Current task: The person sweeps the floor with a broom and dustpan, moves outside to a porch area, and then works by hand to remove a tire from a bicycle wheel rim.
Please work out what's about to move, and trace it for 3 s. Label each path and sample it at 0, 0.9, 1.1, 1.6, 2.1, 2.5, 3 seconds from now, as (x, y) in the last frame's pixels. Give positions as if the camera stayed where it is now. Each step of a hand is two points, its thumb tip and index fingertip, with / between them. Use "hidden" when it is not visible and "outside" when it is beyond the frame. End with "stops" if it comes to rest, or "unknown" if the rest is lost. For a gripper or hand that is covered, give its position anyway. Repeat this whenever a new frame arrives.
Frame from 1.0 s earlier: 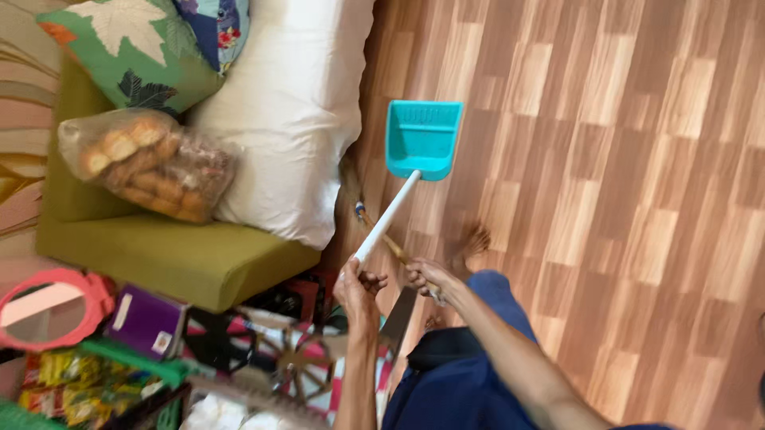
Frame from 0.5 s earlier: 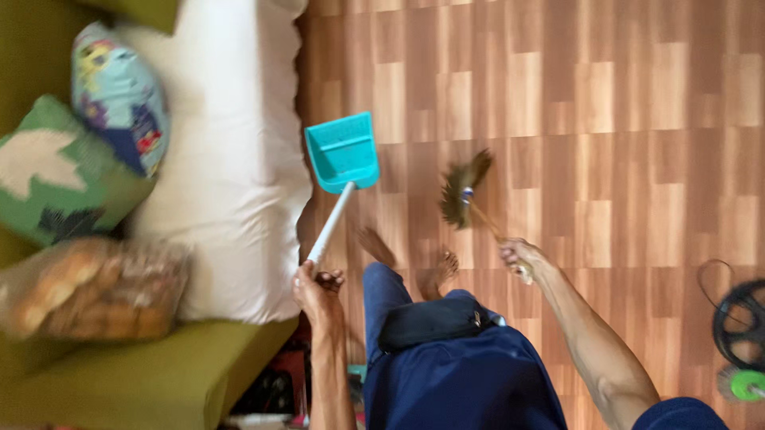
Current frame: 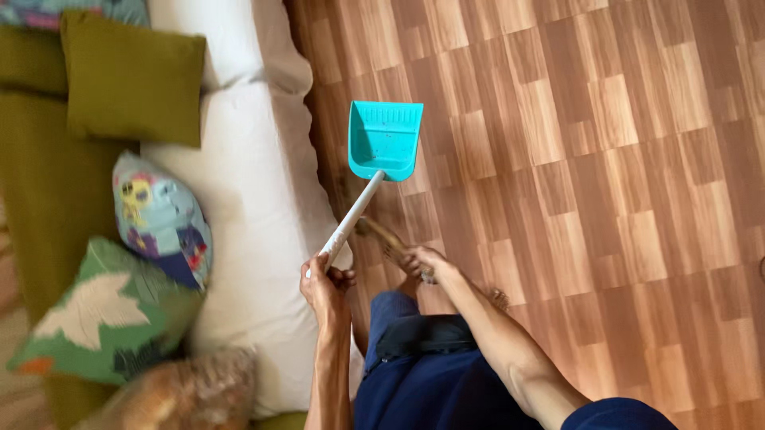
turquoise dustpan with long white handle: (382, 155) outside outside outside outside outside outside
grass broom with wooden handle: (365, 225) (333, 32) (383, 33) outside outside outside outside
left hand: (320, 256)/(324, 256) (278, 34)/(288, 41) outside/(288, 4) outside outside outside outside
right hand: (396, 246)/(396, 253) (370, 84)/(369, 90) (409, 73)/(408, 83) (487, 47)/(487, 36) outside outside outside

